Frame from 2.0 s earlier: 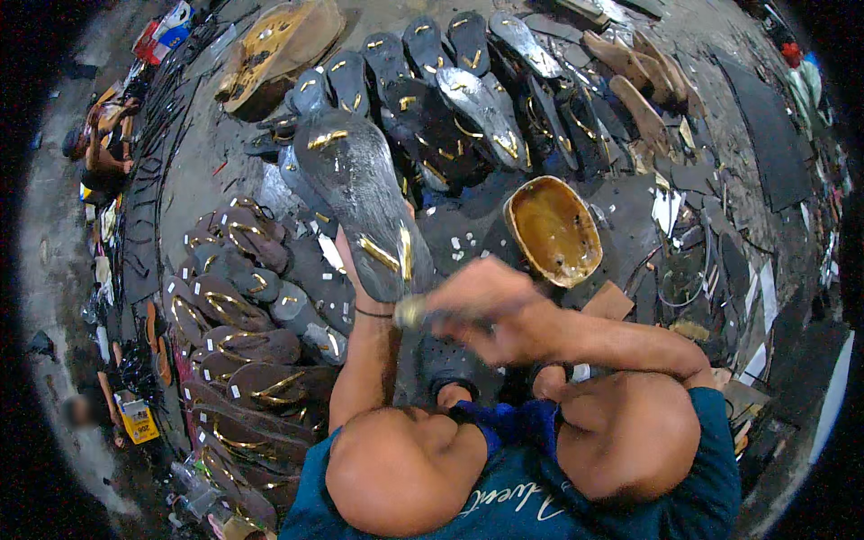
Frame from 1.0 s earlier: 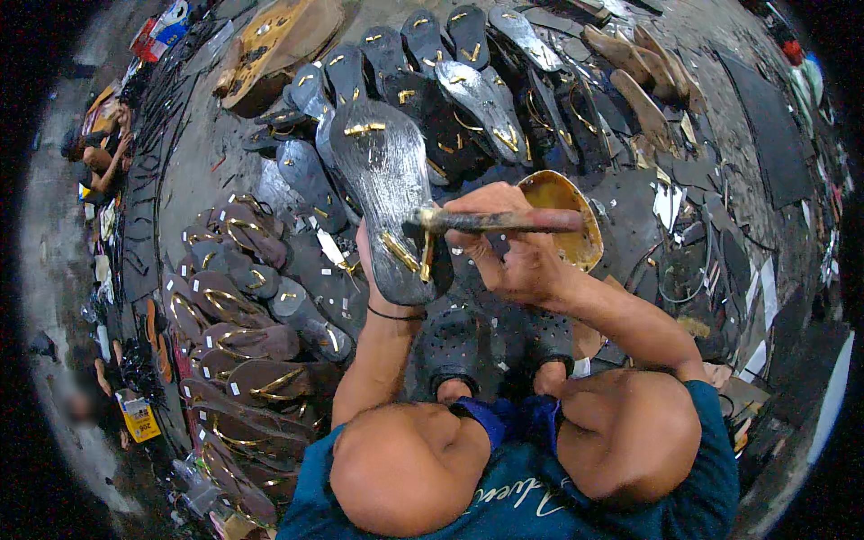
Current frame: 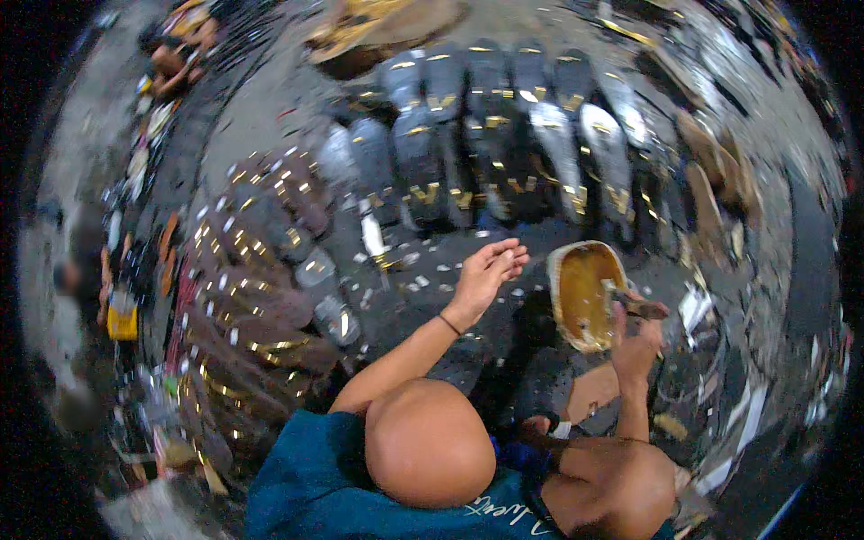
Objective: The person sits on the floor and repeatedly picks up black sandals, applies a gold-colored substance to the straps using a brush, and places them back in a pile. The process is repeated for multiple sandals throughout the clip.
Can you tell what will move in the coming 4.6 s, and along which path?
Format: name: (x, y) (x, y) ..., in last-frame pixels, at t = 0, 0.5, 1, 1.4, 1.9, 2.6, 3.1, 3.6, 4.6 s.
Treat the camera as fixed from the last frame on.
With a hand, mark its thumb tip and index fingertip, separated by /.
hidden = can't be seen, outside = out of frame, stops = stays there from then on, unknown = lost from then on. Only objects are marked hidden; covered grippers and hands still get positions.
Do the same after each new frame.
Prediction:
wooden-handled glue brush: (636, 302) (628, 324) (606, 364) (604, 247) (597, 214) (524, 271) (656, 297) (602, 273) (487, 330)
black-soled sandal with gold straps: hidden (295, 186) (464, 305) (479, 280) (468, 292) (455, 276) (424, 345) (475, 256) (490, 247)
left hand: (507, 248)/(512, 237) (312, 183)/(295, 180) (455, 323)/(453, 295) (486, 264)/(502, 250) (431, 251)/(483, 245) (407, 241)/(453, 227) (389, 319)/(419, 317) (446, 238)/(490, 242) (450, 243)/(485, 238)
right hand: (619, 305)/(626, 296) (608, 332)/(624, 327) (599, 360)/(606, 355) (592, 255)/(582, 238) (554, 235)/(555, 217) (507, 293)/(507, 276) (620, 305)/(630, 300) (573, 287)/(566, 268) (487, 331)/(461, 307)

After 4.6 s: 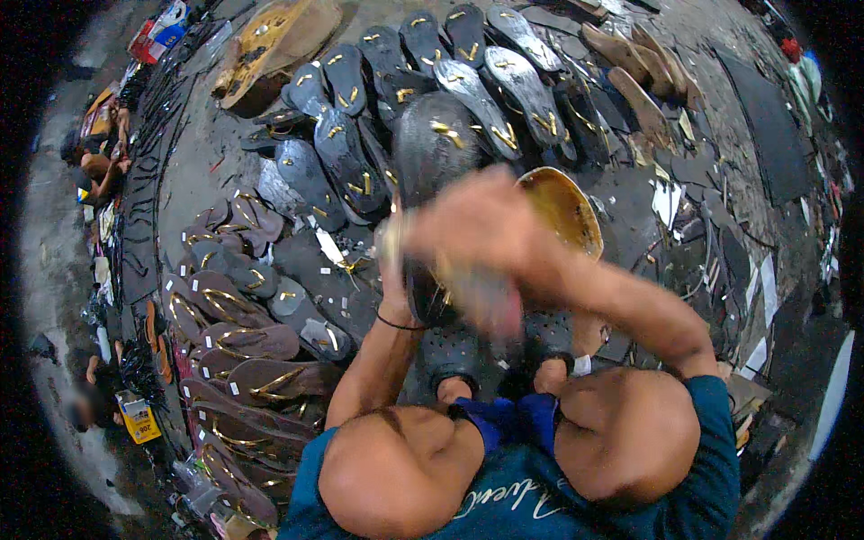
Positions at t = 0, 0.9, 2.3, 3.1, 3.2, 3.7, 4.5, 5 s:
wooden-handled glue brush: (452, 277) (496, 293) (576, 239) (615, 280) (597, 274) (569, 181) (493, 137) (463, 295)
black-soled sandal with gold straps: (435, 202) (406, 198) (315, 172) stops
black-soled sandal with gold straps: hidden hidden (218, 232) (439, 267) (437, 262) (458, 240) (468, 259) (394, 253)
left hand: (396, 214)/(430, 199) (369, 199)/(399, 184) (268, 219)/(258, 232) (481, 279)/(468, 248) (479, 272)/(469, 237) (440, 202)/(460, 184) (403, 228)/(438, 209) (347, 232)/(370, 215)
right hand: (454, 279)/(416, 261) (463, 310)/(426, 292) (570, 252)/(570, 242) (611, 293)/(615, 285) (599, 289)/(598, 279) (528, 205)/(523, 177) (480, 180)/(471, 157) (464, 297)/(451, 280)

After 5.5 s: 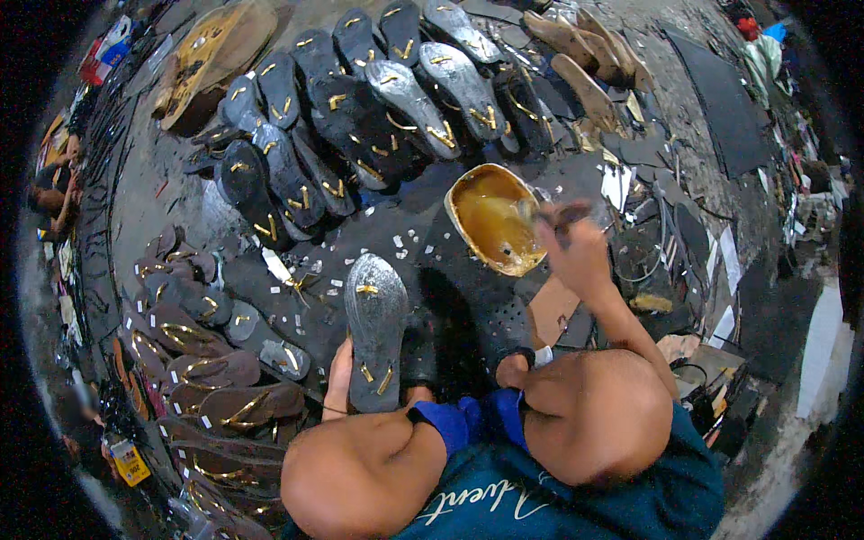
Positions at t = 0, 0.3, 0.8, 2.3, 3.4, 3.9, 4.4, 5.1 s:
wooden-handled glue brush: (556, 213) (600, 233) (385, 248) (465, 267) (566, 230) (531, 213) (408, 143) (396, 289)
black-soled sandal with gold straps: (375, 332) (370, 305) (337, 227) (269, 196) (312, 141) stops
black-soled sandal with gold straps: hidden hidden hidden hidden (152, 337) (355, 286) (390, 287) (336, 274)
left hand: (333, 323)/(356, 311) (332, 297)/(361, 286) (314, 228)/(353, 207) (274, 212)/(275, 201) (174, 337)/(171, 325) (400, 275)/(373, 245) (335, 249)/(375, 228) (292, 251)/(333, 214)
right hand: (543, 239)/(551, 223) (577, 243)/(568, 236) (393, 274)/(360, 252) (452, 287)/(446, 271) (555, 248)/(569, 240) (511, 242)/(504, 226) (400, 191)/(392, 174) (407, 300)/(392, 286)

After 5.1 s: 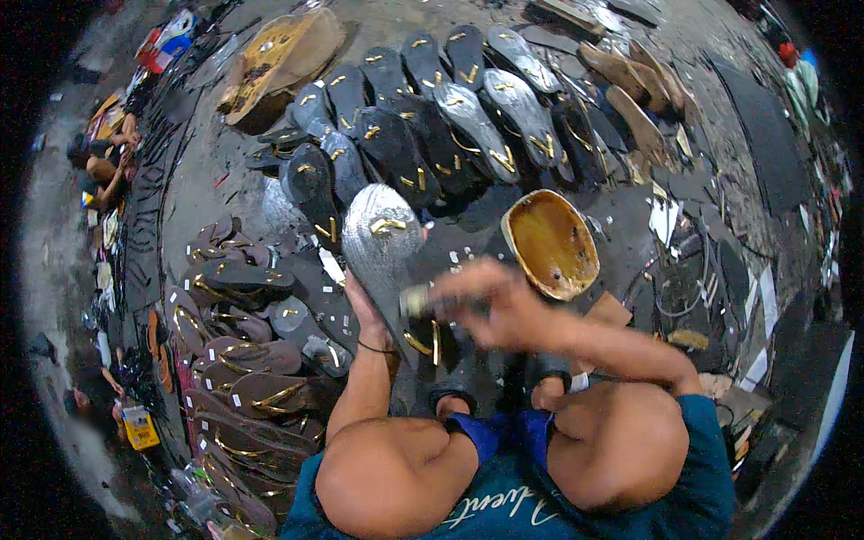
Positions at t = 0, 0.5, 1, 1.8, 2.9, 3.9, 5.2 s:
wooden-handled glue brush: (452, 296) (590, 233) (464, 234) (442, 267) (558, 255) (604, 246) (507, 152)
black-soled sandal with gold straps: (396, 277) (420, 339) (405, 219) (429, 234) (286, 212) (279, 221) (279, 221)
black-soled sandal with gold straps: (244, 279) (244, 279) (244, 279) (244, 279) (244, 279) (450, 295) (421, 272)
left hand: (354, 252)/(396, 223) (370, 314)/(397, 302) (384, 228)/(424, 217) (378, 235)/(412, 218) (285, 230)/(273, 232) (476, 311)/(468, 275) (368, 261)/(406, 234)
right hand: (461, 308)/(449, 293) (581, 255)/(590, 241) (459, 256)/(453, 232) (436, 281)/(405, 261) (533, 274)/(533, 263) (592, 255)/(582, 252) (472, 182)/(470, 162)

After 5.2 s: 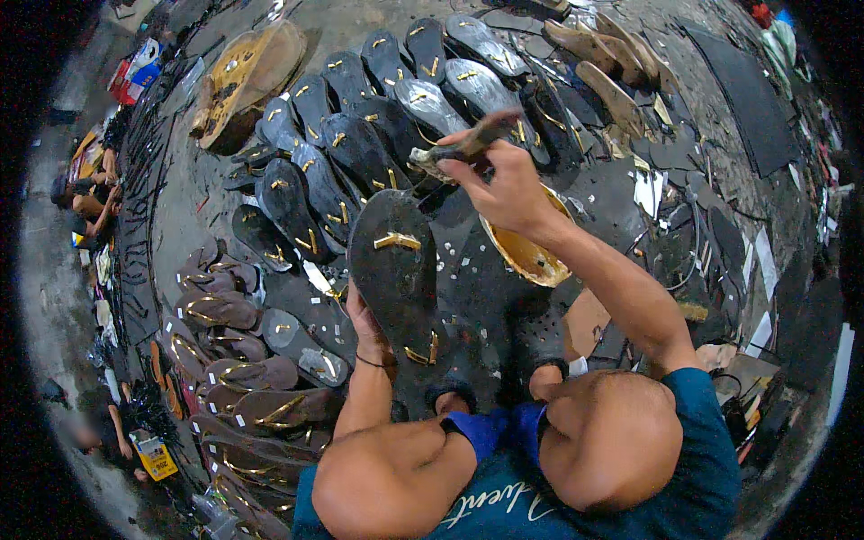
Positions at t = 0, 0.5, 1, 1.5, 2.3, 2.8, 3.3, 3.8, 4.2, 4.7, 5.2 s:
wooden-handled glue brush: (466, 144) (537, 214) (562, 220) (446, 342) (430, 370) (618, 250) (554, 219) (590, 251) (590, 246) (590, 283) (554, 222)
black-soled sandal with gold straps: (396, 277) (414, 349) (371, 287) (329, 241) (369, 229) (538, 96) (535, 110) stops
black-soled sandal with gold straps: (285, 409) (285, 409) (285, 409) (285, 409) (285, 409) (285, 409) (285, 409) (285, 409) (333, 340) (425, 281) (424, 260)
gray-soled sandal with gold straps: (302, 347) (302, 347) (302, 347) (302, 347) (302, 347) (302, 347) (302, 347) (298, 346) (346, 322) stops
left hand: (343, 272)/(378, 240) (344, 330)/(369, 317) (348, 275)/(380, 261) (316, 247)/(350, 222) (338, 225)/(375, 208) (524, 112)/(527, 107) (378, 300)/(369, 284) (347, 366)/(322, 340) (300, 397)/(289, 371) (435, 320)/(420, 299) (445, 248)/(439, 221)
right hand: (434, 181)/(430, 160) (535, 217)/(541, 204) (522, 268)/(518, 243) (443, 361)/(407, 356) (433, 348)/(401, 334) (589, 259)/(593, 245) (563, 220)/(565, 207) (576, 264)/(591, 259) (575, 260)/(588, 252) (589, 301)/(600, 287) (531, 245)/(527, 225)

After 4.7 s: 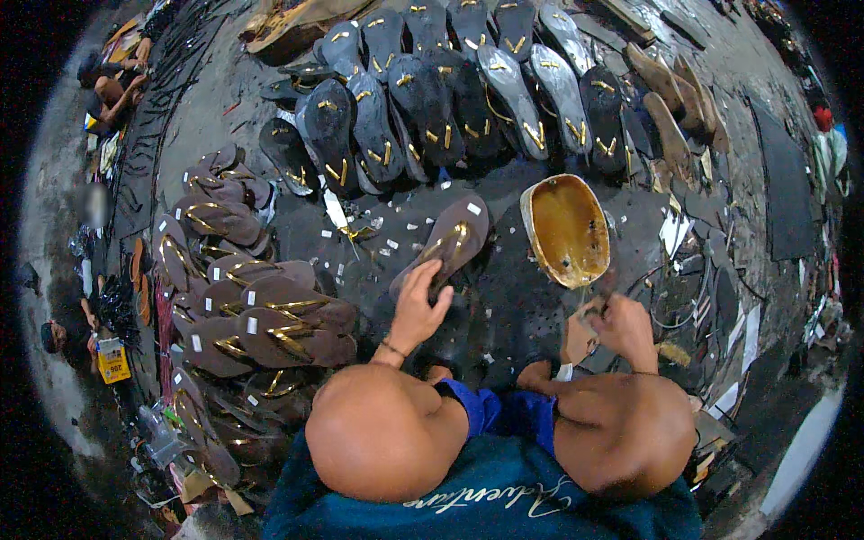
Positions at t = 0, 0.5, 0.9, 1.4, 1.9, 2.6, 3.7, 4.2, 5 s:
wooden-handled glue brush: (601, 297) (600, 229) (501, 161) (537, 113) (466, 290) (630, 225) (536, 212) (539, 179) (484, 245)
black-soled sandal with gold straps: (443, 247) (450, 225) (461, 261) (449, 245) (391, 233) (401, 295) (403, 167) (464, 174) (479, 179)
left hand: (442, 288)/(433, 263) (475, 220)/(475, 192) (424, 191)/(463, 181) (396, 198)/(450, 178) (336, 219)/(369, 202) (331, 295)/(363, 284) (363, 175)/(403, 163) (403, 149)/(466, 159) (417, 137)/(487, 146)
right hand: (595, 314)/(607, 304) (574, 243)/(573, 223) (499, 187)/(493, 165) (512, 148)/(513, 131) (467, 299)/(458, 278) (597, 236)/(607, 225) (472, 249)/(456, 214) (482, 200)/(486, 172) (482, 251)/(456, 225)

